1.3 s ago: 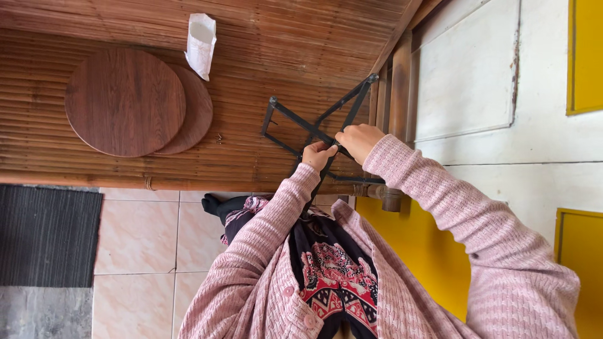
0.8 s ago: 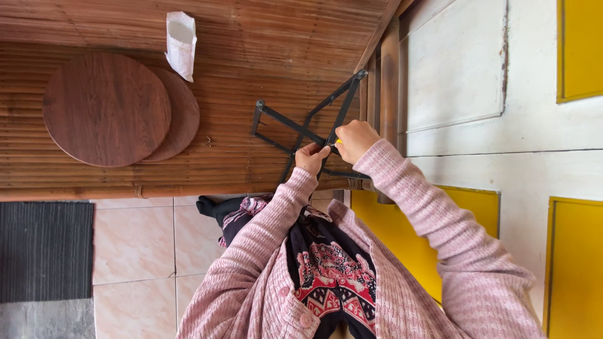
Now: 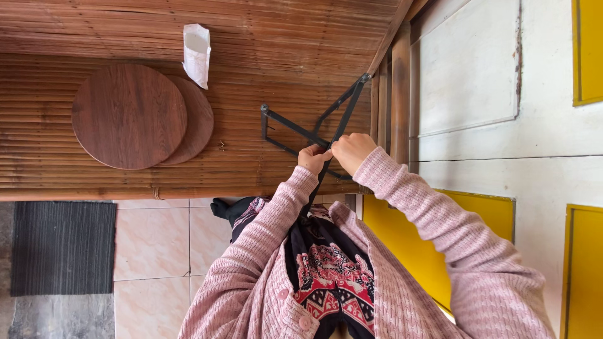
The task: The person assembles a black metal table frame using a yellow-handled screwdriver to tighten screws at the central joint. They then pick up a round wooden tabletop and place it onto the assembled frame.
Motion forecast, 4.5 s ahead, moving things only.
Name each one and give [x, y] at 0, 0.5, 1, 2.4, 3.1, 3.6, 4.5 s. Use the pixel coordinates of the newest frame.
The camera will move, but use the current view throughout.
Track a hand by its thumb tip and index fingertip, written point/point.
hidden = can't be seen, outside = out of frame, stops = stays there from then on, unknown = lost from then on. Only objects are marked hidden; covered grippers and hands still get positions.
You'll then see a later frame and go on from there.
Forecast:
black metal table frame: [322, 142] [315, 136] [322, 144] [352, 138] [366, 151] stops
yellow-handled screwdriver: hidden hidden [361, 138] [350, 95] [181, 123] [187, 118] [161, 65]
round wooden tabletop with pale underside: [129, 117] [129, 117] [129, 117] [129, 117] [145, 116] [142, 119] [145, 109]
left hand: [331, 150]/[330, 147] [328, 149]/[330, 146] [278, 161]/[281, 157] [172, 135]/[174, 136] [149, 148]/[154, 156] [121, 156]/[135, 162] [89, 115]/[34, 102]
right hand: [344, 153]/[346, 152] [334, 151]/[337, 147] [349, 146]/[360, 148] [331, 96]/[340, 101] [175, 131]/[183, 120] [174, 125]/[184, 125] [140, 79]/[153, 66]

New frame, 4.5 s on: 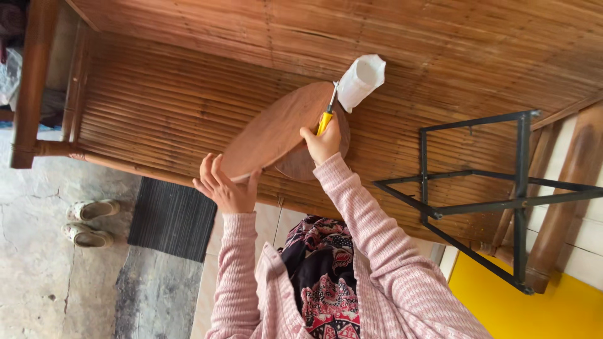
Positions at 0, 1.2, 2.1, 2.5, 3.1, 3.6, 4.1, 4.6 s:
black metal table frame: [490, 198] [468, 156] [536, 220] [540, 227] [497, 211] [470, 188] [446, 171] [442, 170]
yellow-handled screwdriver: [328, 113] [548, 198] outside outside outside [582, 217] [565, 209] [540, 199]
round wooden tabletop with pale underside: [275, 130] [345, 170] [380, 144] [391, 137] [401, 138] [423, 137] [428, 137] [428, 137]
left hand: [261, 167]/[221, 157] [335, 184]/[333, 192] [356, 138]/[354, 144] [359, 130]/[354, 136] [367, 139]/[350, 128] [384, 159]/[379, 134] [382, 145]/[388, 134] [383, 130]/[391, 120]
right hand: [303, 126]/[320, 114] [529, 200]/[550, 204] [597, 246]/outside outside [563, 219]/[581, 232] [551, 205]/[567, 216] [539, 199]/[560, 202] [512, 192]/[522, 201]

